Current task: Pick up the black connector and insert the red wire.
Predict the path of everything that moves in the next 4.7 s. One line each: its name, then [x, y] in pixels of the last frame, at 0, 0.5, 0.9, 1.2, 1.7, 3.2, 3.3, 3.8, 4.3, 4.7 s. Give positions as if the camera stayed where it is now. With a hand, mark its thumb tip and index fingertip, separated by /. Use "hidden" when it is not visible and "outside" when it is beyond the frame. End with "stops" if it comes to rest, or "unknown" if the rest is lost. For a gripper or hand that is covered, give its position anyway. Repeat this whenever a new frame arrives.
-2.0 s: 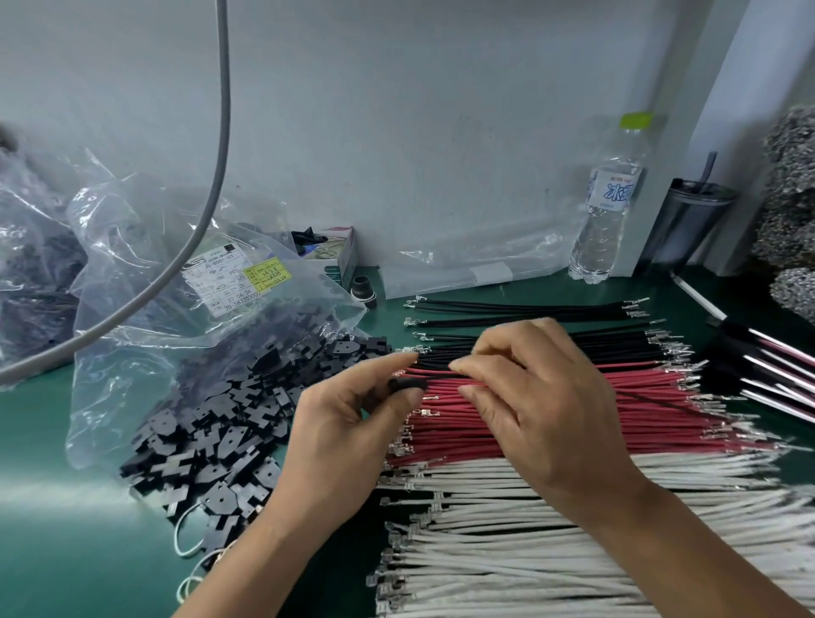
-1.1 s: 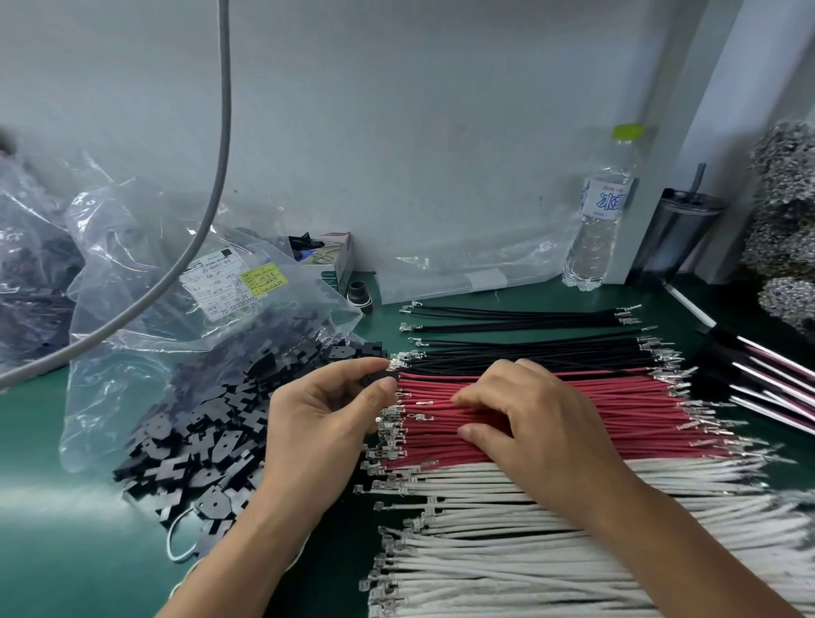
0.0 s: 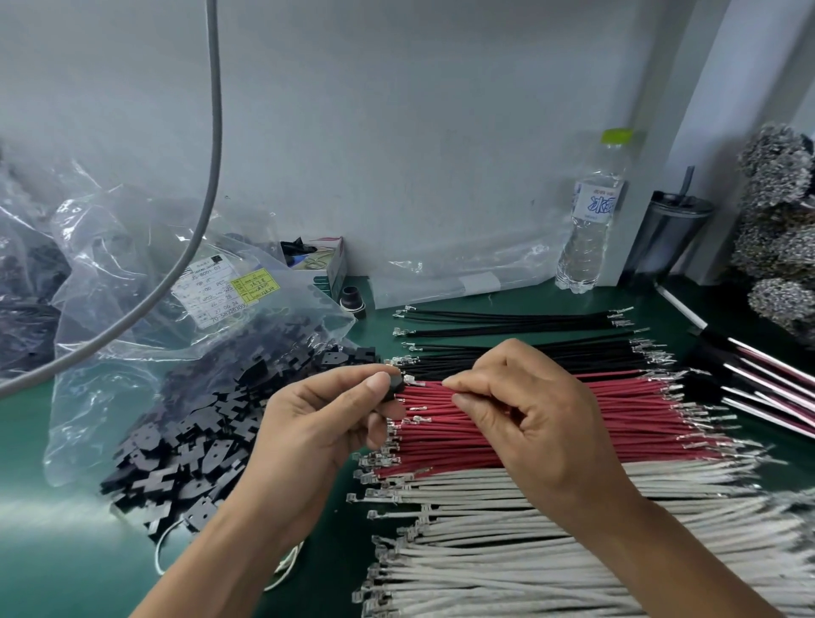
black plastic connector: [393, 382] [391, 391] [392, 399] [389, 398] [388, 397] [407, 409] stops
black wire: hidden hidden hidden hidden hidden [492, 426] [526, 433] hidden hidden hidden
red wire: [439, 384] [439, 390] [442, 392] [437, 390] [434, 389] [499, 420] [498, 420] hidden hidden hidden
left hand: [382, 391]/[397, 381] [381, 387]/[405, 384] [392, 386]/[408, 391] [392, 391]/[405, 392] [386, 391]/[403, 388] [420, 415]/[420, 394] [422, 415]/[419, 395] [421, 422]/[417, 392] [421, 423]/[416, 395] [423, 430]/[420, 401]
right hand: [460, 389]/[448, 381] [460, 385]/[458, 386] [466, 385]/[459, 378] [463, 385]/[459, 378] [461, 386]/[456, 383] [440, 526]/[451, 511] [441, 517]/[446, 512] [473, 415]/[471, 424] [479, 409]/[475, 419] [466, 421]/[461, 413]

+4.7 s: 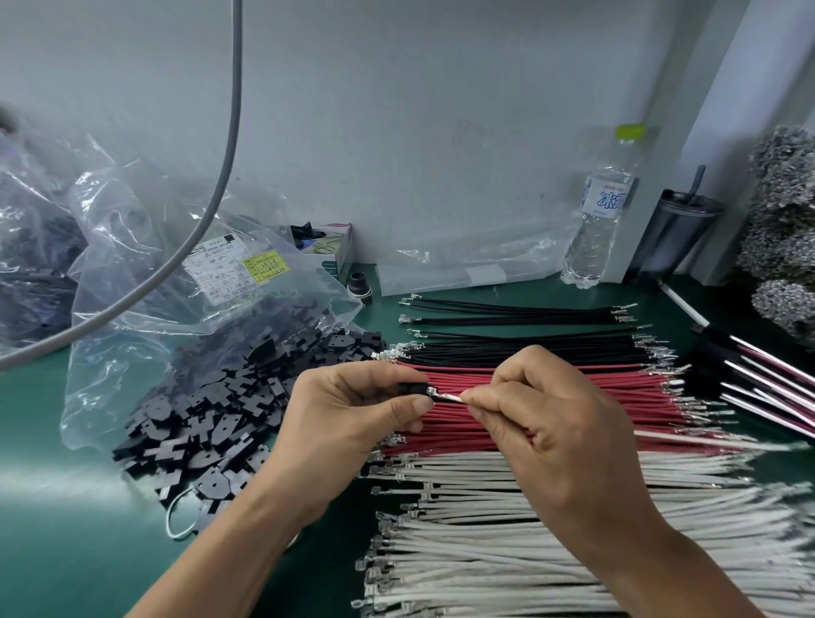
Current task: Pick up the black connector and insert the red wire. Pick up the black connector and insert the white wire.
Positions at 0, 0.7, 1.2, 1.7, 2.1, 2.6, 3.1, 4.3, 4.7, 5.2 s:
black plastic connector: [413, 389] [415, 398] [413, 411] [420, 407] [421, 394] [579, 212] hidden hidden hidden hidden
white wire: [456, 399] [457, 403] [453, 408] [452, 410] [453, 395] [703, 252] hidden hidden hidden hidden
black plastic connector: hidden hidden hidden hidden hidden hidden [341, 373] [357, 355] [379, 354] [394, 376]
black wire: hidden hidden hidden hidden hidden hidden hidden [489, 318] [475, 308] [468, 369]
left hand: [429, 410]/[427, 382] [433, 417]/[432, 391] [433, 422]/[439, 398] [436, 422]/[435, 397] [434, 409]/[433, 384] [335, 376]/[364, 326] [349, 397]/[349, 381] [370, 373]/[373, 348] [392, 371]/[386, 344] [414, 391]/[413, 363]
right hand: [471, 403]/[467, 395] [471, 403]/[463, 403] [470, 401]/[470, 404] [458, 409]/[464, 416] [460, 390]/[467, 396] [728, 269]/[697, 267] [664, 330]/[662, 321] [490, 321]/[490, 319] [492, 305]/[482, 287] [500, 371]/[477, 345]

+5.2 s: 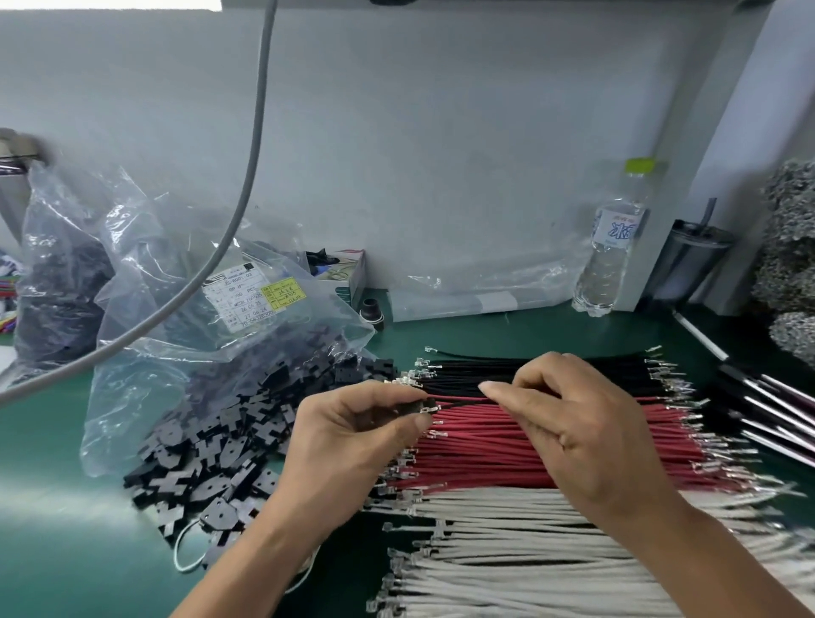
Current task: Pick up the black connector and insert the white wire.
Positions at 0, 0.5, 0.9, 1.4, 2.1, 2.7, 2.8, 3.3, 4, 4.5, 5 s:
black plastic connector: [407, 408] [411, 413] [415, 417] [422, 427] [421, 425] [424, 431] [425, 431] [394, 398] [421, 406] [420, 407] [423, 418]
black wire: [481, 401] [488, 400] [474, 411] [470, 426] [461, 424] [452, 428] [454, 428] [481, 405] hidden hidden hidden
red wire: hidden hidden hidden hidden hidden hidden hidden [462, 441] [457, 403] [455, 405] [450, 417]
left hand: [427, 424]/[427, 395] [430, 427]/[429, 403] [431, 430]/[435, 409] [436, 439]/[442, 419] [435, 435]/[440, 420] [436, 440]/[443, 425] [439, 439]/[445, 423] [411, 403]/[409, 384] [413, 409]/[421, 401] [416, 407]/[420, 401] [414, 411]/[423, 407]
right hand: [513, 404]/[490, 377] [519, 398]/[500, 376] [489, 410]/[475, 392] [485, 427]/[468, 419] [471, 421]/[464, 415] [457, 420]/[459, 425] [458, 420]/[461, 423] [464, 445]/[458, 441] [478, 409]/[468, 400] [478, 404]/[470, 394] [481, 406]/[468, 405]

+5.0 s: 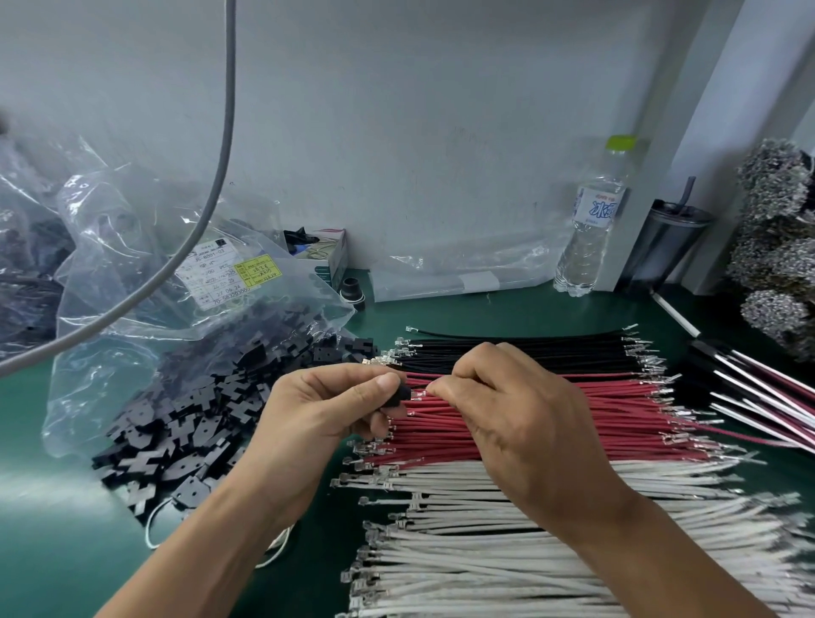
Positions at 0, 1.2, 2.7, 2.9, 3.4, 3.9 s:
black plastic connector: [399, 394] [403, 394] [403, 402] [402, 402] [403, 409] [406, 411]
red wire: [427, 392] [531, 405] hidden hidden hidden hidden
white wire: hidden hidden [457, 402] [456, 401] [452, 410] [443, 411]
left hand: [389, 386]/[399, 383] [418, 405]/[421, 388] [423, 418]/[427, 398] [419, 419]/[424, 397] [423, 423]/[424, 408] [427, 424]/[429, 415]
right hand: [457, 381]/[445, 380] [412, 556]/[414, 513] [477, 392]/[474, 405] [476, 393]/[473, 403] [468, 398]/[470, 407] [458, 399]/[460, 404]

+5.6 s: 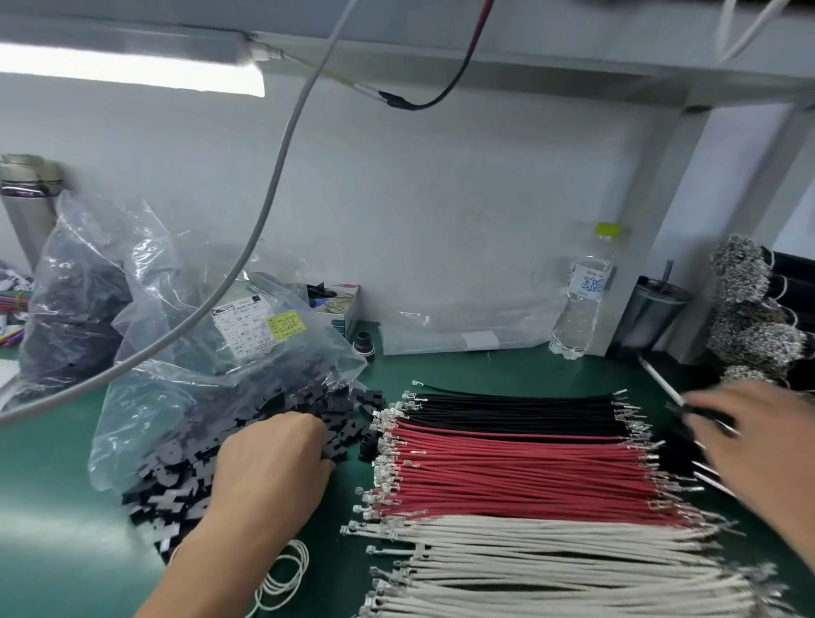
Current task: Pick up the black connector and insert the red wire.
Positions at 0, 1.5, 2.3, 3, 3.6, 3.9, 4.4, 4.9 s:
black plastic connector: hidden [392, 440] [410, 445] [420, 460] [397, 435] [383, 430] [382, 426] [394, 421]
black wire: hidden [473, 433] [459, 451] [448, 459] [450, 434] [548, 453] [566, 458] [591, 462]
red wire: hidden hidden hidden hidden hidden [435, 452] [442, 457] [450, 439]
left hand: [322, 449]/[297, 456] [401, 450]/[417, 426] [425, 469]/[423, 434] [434, 480]/[435, 449] [413, 449]/[412, 419] [403, 438]/[397, 415] [402, 434]/[394, 412] [395, 434]/[394, 418]
right hand: [683, 420]/[675, 405] [493, 434]/[486, 426] [472, 447]/[463, 443] [458, 455]/[456, 454] [460, 427]/[459, 421] [435, 479]/[434, 470] [452, 461]/[445, 455] [465, 438]/[456, 431]

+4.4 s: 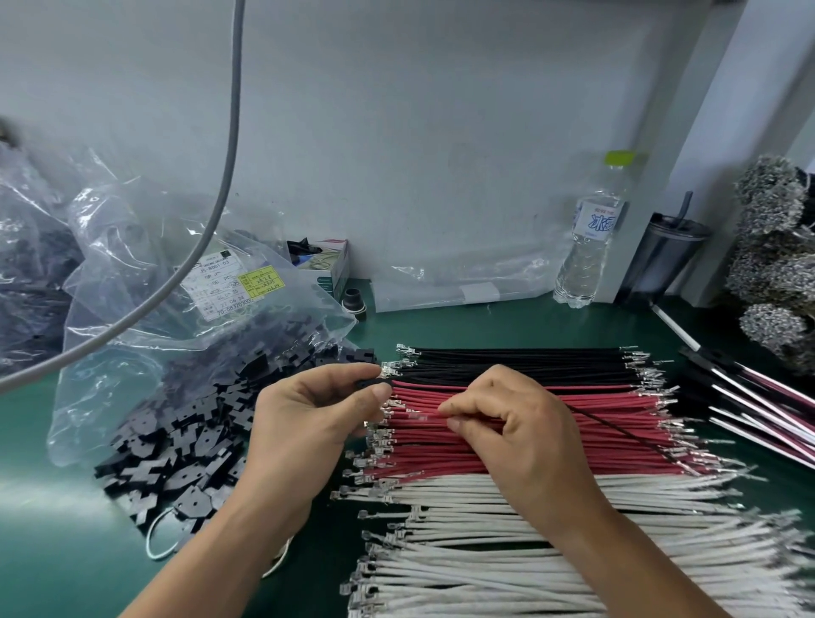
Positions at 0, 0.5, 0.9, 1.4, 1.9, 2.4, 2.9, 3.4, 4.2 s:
black plastic connector: [368, 384] [381, 379] [391, 385] [396, 392] [397, 397] [393, 405] [392, 396] [395, 402] [406, 409]
black wire: [573, 409] [602, 412] [601, 416] [613, 417] [617, 422] [620, 427] [624, 444] hidden hidden
red wire: [437, 414] [444, 395] [441, 390] [444, 388] [441, 393] [611, 400] [441, 394] [623, 390] [435, 418]
left hand: [390, 392]/[382, 369] [381, 392]/[381, 375] [385, 396]/[392, 380] [392, 400]/[402, 388] [390, 399]/[404, 393] [394, 407]/[398, 399] [387, 379]/[406, 389] [388, 389]/[404, 396] [422, 423]/[424, 409]
right hand: [448, 417]/[440, 412] [460, 393]/[451, 386] [456, 389]/[442, 367] [464, 391]/[458, 384] [466, 389]/[458, 379] [479, 397]/[467, 408] [456, 392]/[456, 392] [470, 396]/[473, 414] [443, 410]/[449, 419]

